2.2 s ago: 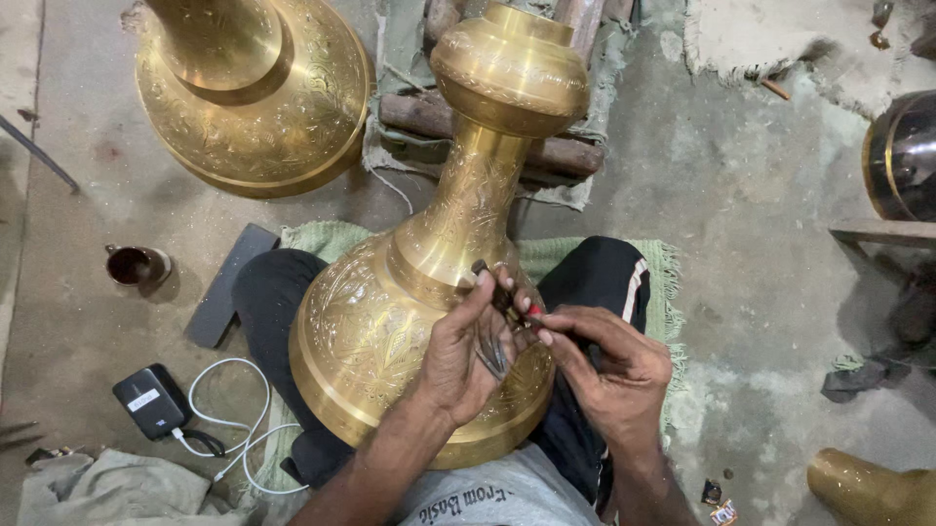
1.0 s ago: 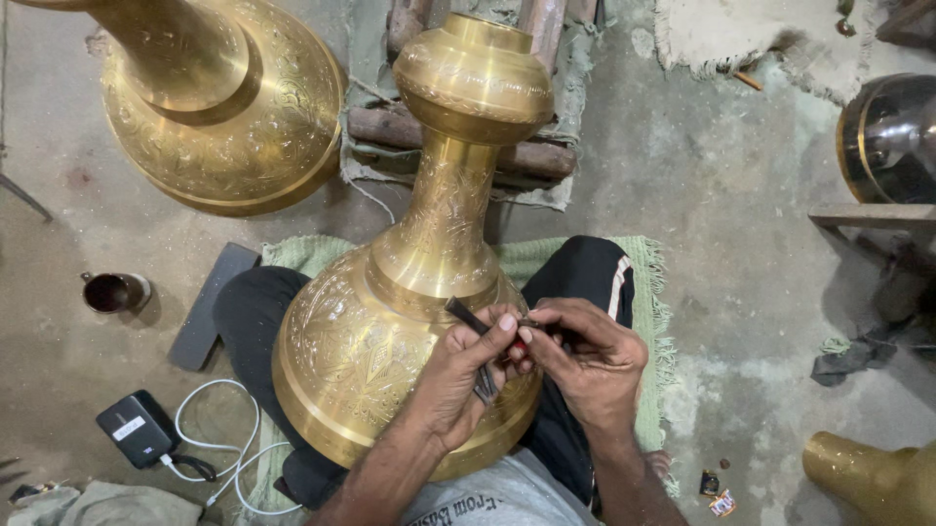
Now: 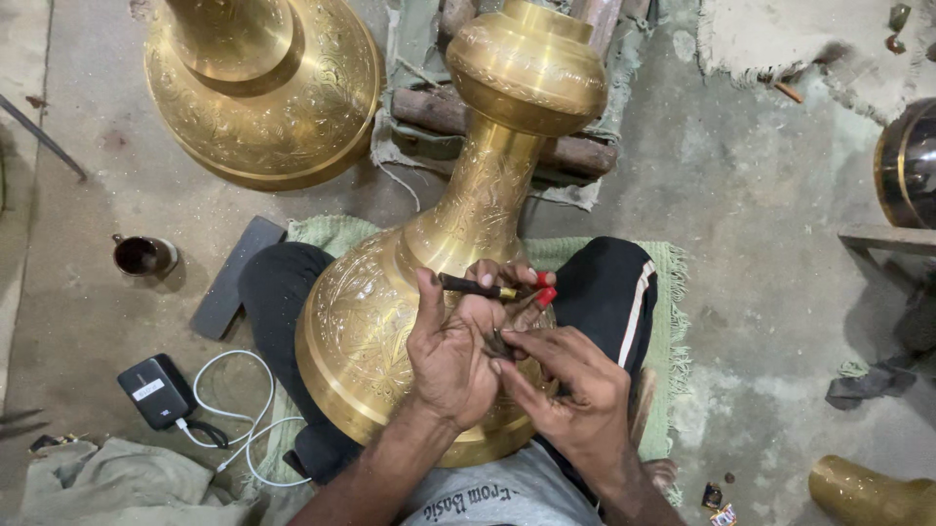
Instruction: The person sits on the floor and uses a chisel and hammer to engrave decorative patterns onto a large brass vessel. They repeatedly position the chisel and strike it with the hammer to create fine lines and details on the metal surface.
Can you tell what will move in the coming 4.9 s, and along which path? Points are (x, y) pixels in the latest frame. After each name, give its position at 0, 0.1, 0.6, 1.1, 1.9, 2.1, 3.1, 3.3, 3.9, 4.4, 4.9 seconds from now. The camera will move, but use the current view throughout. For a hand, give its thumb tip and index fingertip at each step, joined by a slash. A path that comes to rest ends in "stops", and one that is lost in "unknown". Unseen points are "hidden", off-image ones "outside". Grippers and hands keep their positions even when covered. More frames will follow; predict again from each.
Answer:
dark chisel handle with brass ferrule: (477, 288) (477, 289) (476, 288) (483, 288) (494, 297) (494, 298) (485, 299) (484, 295) stops
left hand: (413, 273)/(490, 283) (410, 270)/(487, 286) (407, 276)/(515, 279) (415, 269)/(494, 288) (474, 290)/(515, 280) (467, 290)/(514, 283) (489, 295)/(513, 280) (447, 271)/(490, 268) (467, 284)/(486, 274) (432, 269)/(477, 278) (432, 270)/(477, 281)
right hand: (501, 367)/(512, 329) (500, 364)/(511, 329) (496, 362)/(513, 330) (502, 356)/(508, 327) (543, 328)/(534, 317) (535, 331)/(529, 320) (520, 331)/(514, 316) (571, 322)/(557, 312) (508, 358)/(511, 331) (505, 355)/(510, 322) (512, 348)/(519, 326)

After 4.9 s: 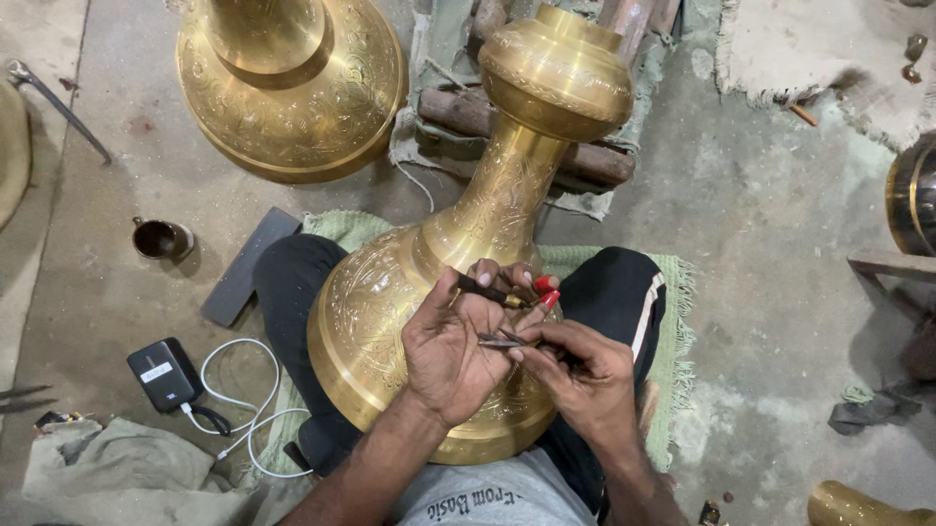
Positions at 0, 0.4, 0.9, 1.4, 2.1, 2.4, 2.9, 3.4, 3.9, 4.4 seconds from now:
dark chisel handle with brass ferrule: (490, 292) (481, 298) (475, 322) (466, 312) (465, 312) (454, 305) (476, 301) (474, 299) (472, 298) (461, 299)
bunch of small steel chisel bits: (505, 340) (573, 336) (584, 343) (581, 351) (557, 357) (573, 352) hidden hidden hidden hidden
left hand: (442, 271)/(486, 285) (504, 289)/(525, 299) (522, 323)/(536, 333) (473, 281)/(529, 272) (456, 281)/(522, 276) (467, 280)/(507, 272) (519, 317)/(530, 327) (514, 310)/(529, 322) (507, 305)/(525, 316) (475, 292)/(495, 304)
right hand: (517, 353)/(525, 332) (553, 335)/(562, 324) (555, 337)/(566, 320) (546, 335)/(551, 320) (512, 348)/(516, 322) (526, 341)/(530, 325) (550, 348)/(538, 340) (540, 350)/(532, 336) (537, 345)/(529, 328) (502, 373)/(503, 345)

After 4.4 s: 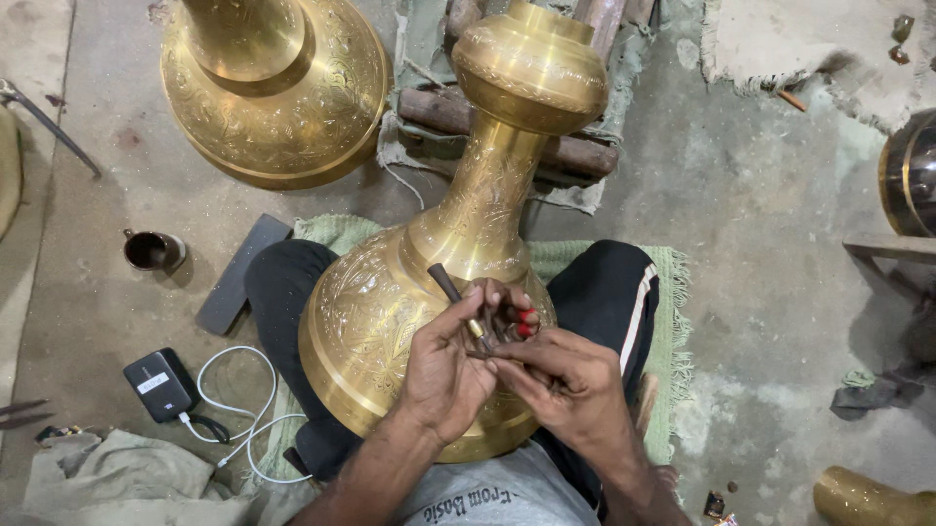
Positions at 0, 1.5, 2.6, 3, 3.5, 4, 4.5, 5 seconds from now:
dark chisel handle with brass ferrule: (455, 298) (445, 296) (466, 317) (477, 307) (475, 311) (571, 370) (489, 424) (180, 454)
single steel chisel bit: (486, 355) (564, 334) (524, 330) (578, 353) (632, 329) hidden hidden hidden
left hand: (469, 290)/(489, 302) (461, 294)/(492, 293) (504, 336)/(512, 325) (492, 309)/(532, 310) (478, 291)/(538, 297) (592, 388)/(614, 366) (513, 418)/(543, 410) (201, 433)/(211, 428)
right hand: (499, 370)/(499, 342) (565, 339)/(539, 281) (536, 346)/(533, 323) (588, 352)/(582, 343) (646, 330)/(627, 323) (592, 329)/(572, 322) (724, 345)/(709, 347) (700, 387)/(693, 388)

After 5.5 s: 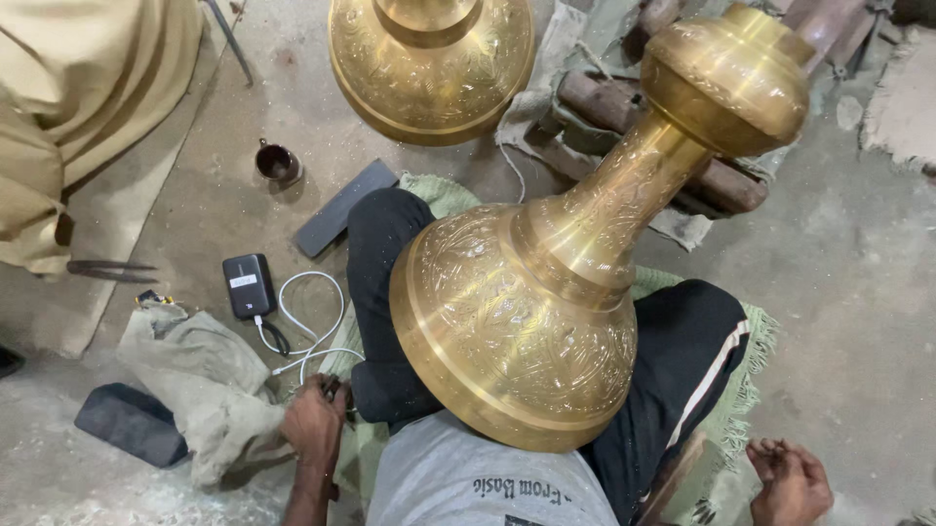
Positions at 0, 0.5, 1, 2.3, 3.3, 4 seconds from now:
dark chisel handle with brass ferrule: (328, 389) (251, 387) (569, 374) (592, 263) (579, 376) (567, 350)
dark chisel handle with brass ferrule: (348, 406) (307, 332) (665, 291) (613, 324) (739, 407) (739, 394)
left hand: (347, 371)/(325, 364) (309, 349)/(274, 331) (579, 350)/(592, 338) (632, 227)/(645, 255) (567, 383)/(607, 363) (600, 368)/(611, 355)
right hand: (793, 439)/(793, 429) (691, 386)/(664, 395) (652, 309)/(616, 307) (590, 361)/(570, 370) (757, 401)/(726, 387) (734, 405)/(698, 394)

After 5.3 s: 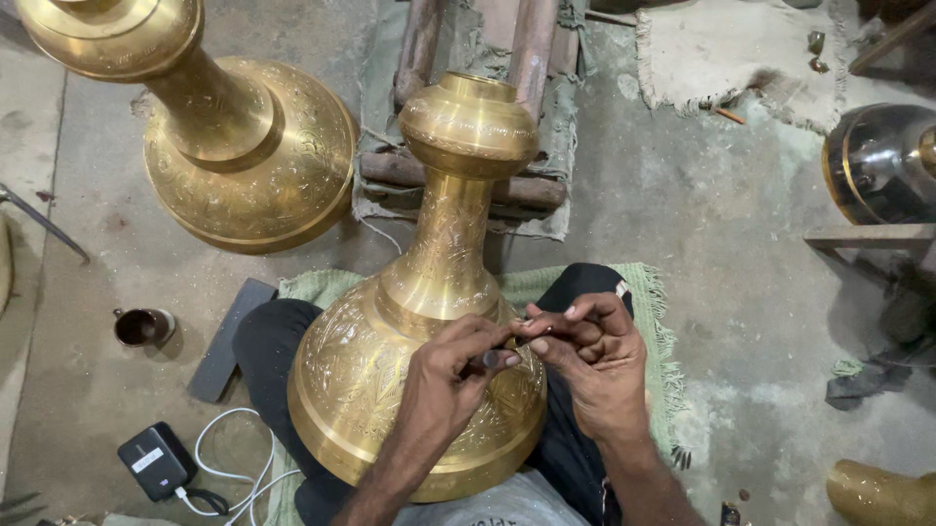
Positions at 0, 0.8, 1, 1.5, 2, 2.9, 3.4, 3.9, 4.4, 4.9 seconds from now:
dark chisel handle with brass ferrule: (483, 362) (487, 376) (488, 391) (499, 395) hidden hidden hidden hidden hidden hidden
dark chisel handle with brass ferrule: (505, 345) (507, 352) (507, 364) (514, 369) (564, 235) (505, 282) (473, 283) (447, 265) (467, 279) (476, 285)
single steel chisel bit: (524, 336) (531, 342) (526, 352) (533, 363) (603, 236) (561, 300) (518, 323) (530, 335) (513, 328) (510, 333)
left hand: (509, 361)/(510, 327) (510, 366)/(513, 343) (504, 376)/(508, 356) (509, 391)/(513, 349) (283, 455)/(283, 452) (501, 278)/(500, 250) (495, 300)/(477, 260) (457, 274)/(460, 251) (473, 288)/(478, 261) (497, 309)/(493, 275)
right hand: (540, 343)/(567, 316) (545, 344)/(546, 327) (542, 351)/(541, 339) (532, 371)/(542, 363) (612, 233)/(624, 230) (568, 309)/(573, 303) (524, 334)/(532, 331) (543, 354)/(549, 360) (524, 342)/(532, 359) (520, 342)/(522, 352)

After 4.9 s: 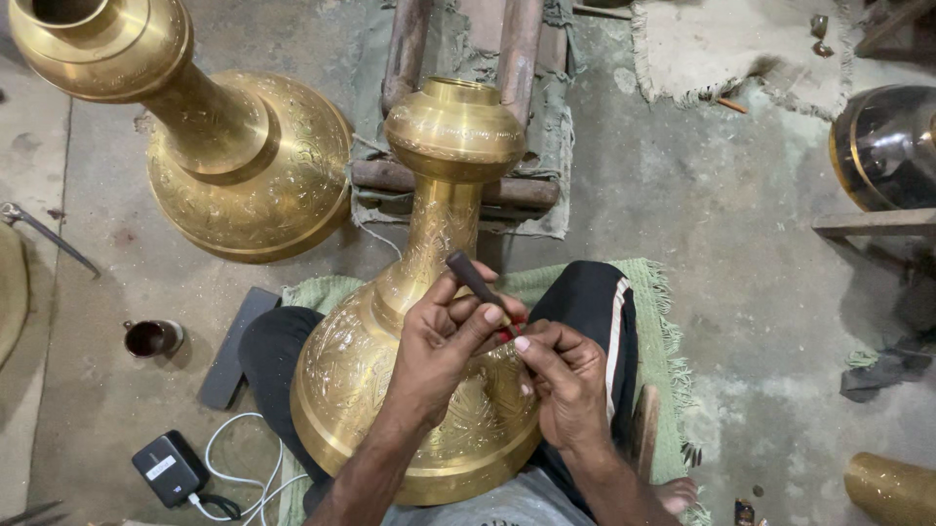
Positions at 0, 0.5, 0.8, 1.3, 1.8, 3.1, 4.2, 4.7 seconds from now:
dark chisel handle with brass ferrule: (477, 285) (474, 277) (467, 273) (464, 269) (318, 182) (369, 156) (332, 138) (237, 413)
single steel chisel bit: (513, 332) (511, 325) (508, 324) (495, 316) (380, 225) hidden hidden hidden
long wooden mallet stick: (645, 431) (645, 431) (645, 431) (645, 431) (643, 436) (389, 109) (504, 139) (661, 438)
left hand: (498, 309)/(494, 274) (491, 297)/(483, 255) (482, 292)/(470, 257) (487, 301)/(472, 257) (360, 206)/(332, 174) (391, 149)/(389, 119) (361, 152)/(344, 123) (261, 415)/(248, 398)
right hand: (524, 341)/(526, 351) (521, 334)/(517, 340) (519, 337)/(520, 343) (503, 324)/(508, 336) (636, 384)/(650, 372) (485, 209)/(502, 131) (589, 270)/(614, 217) (658, 441)/(680, 446)

